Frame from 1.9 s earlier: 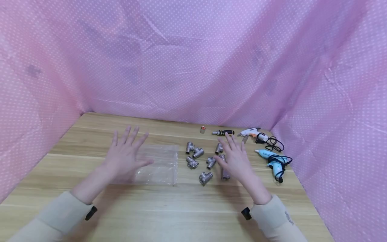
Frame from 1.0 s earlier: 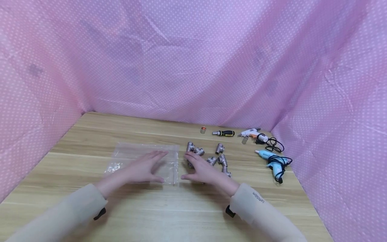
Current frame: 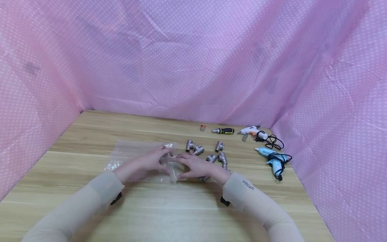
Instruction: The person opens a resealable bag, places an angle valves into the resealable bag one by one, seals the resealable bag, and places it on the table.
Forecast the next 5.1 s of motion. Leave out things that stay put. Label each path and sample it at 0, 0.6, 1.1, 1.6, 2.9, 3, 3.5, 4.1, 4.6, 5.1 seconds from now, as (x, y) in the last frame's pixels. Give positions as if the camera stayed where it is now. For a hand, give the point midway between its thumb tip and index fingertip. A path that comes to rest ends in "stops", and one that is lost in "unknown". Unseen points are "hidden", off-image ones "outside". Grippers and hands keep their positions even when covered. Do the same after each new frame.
silver angle valve: (204, 178) (204, 178) (204, 178) (204, 178) (204, 178) (204, 178) (204, 178) (205, 175) (202, 169) (182, 156)
left hand: (171, 164) (166, 159) (164, 157) (166, 155) (163, 153) (164, 153) (164, 154) (165, 151) (166, 151) (169, 152)
right hand: (171, 170) (170, 166) (172, 159) (173, 156) (177, 161) (178, 162) (197, 164) (203, 177) (199, 171) (182, 157)

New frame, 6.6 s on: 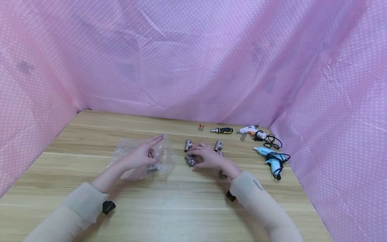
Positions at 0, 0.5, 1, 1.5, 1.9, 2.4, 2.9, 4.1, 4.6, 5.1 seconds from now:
silver angle valve: (191, 161) (190, 161) (187, 156) (167, 157) (157, 166) stops
silver angle valve: (223, 175) (223, 175) (223, 175) (223, 175) (223, 175) (223, 175) (223, 175) (224, 172) (219, 165) (194, 154)
right hand: (188, 162) (188, 162) (183, 157) (164, 158) (162, 157) (183, 155) (213, 166) (220, 175) (215, 167) (189, 156)

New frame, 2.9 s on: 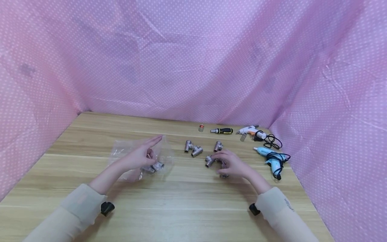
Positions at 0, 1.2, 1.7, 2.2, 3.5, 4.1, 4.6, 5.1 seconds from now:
silver angle valve: (224, 172) (223, 172) (219, 165) (194, 154) (163, 163) stops
right hand: (213, 166) (220, 176) (215, 167) (189, 156) (167, 158) (199, 158) (208, 161) (209, 159)

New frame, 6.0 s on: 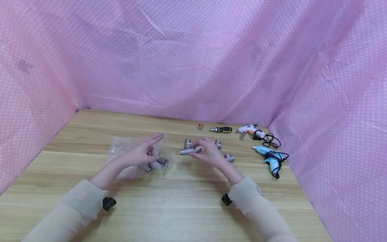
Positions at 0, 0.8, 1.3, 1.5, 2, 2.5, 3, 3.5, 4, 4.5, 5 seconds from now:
silver angle valve: (188, 151) (162, 152) (157, 154) (157, 154) (157, 154) (157, 154) (157, 154) (157, 154) (157, 154) hidden hidden
silver angle valve: (198, 149) (198, 149) (198, 149) (198, 149) (198, 149) (196, 150) (196, 149) (197, 146) (187, 147) (168, 152) (160, 158)
right hand: (189, 152) (160, 155) (162, 155) (170, 152) (189, 147) (193, 149) (194, 149) (196, 146) (188, 148) (169, 152) (157, 160)

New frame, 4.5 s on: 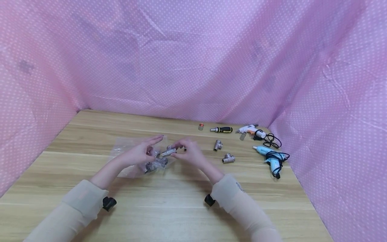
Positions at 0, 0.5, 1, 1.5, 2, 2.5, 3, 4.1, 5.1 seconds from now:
silver angle valve: (169, 152) (160, 158) (160, 160) hidden hidden hidden hidden hidden hidden
silver angle valve: (188, 144) (188, 144) (188, 144) (188, 144) (188, 144) (189, 145) (188, 146) (176, 150) (160, 151)
right hand: (169, 152) (158, 161) (162, 158) (180, 147) (187, 143) (186, 144) (186, 147) (175, 151) (156, 151)

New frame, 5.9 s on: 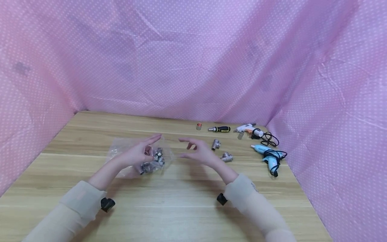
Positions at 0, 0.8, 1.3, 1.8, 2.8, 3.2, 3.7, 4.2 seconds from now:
silver angle valve: (227, 157) (227, 157) (226, 157) (225, 155) (195, 147) (175, 148) (161, 158) (157, 161)
right hand: (178, 149) (221, 154) (226, 158) (226, 156) (196, 148) (176, 151) (158, 159) (153, 163)

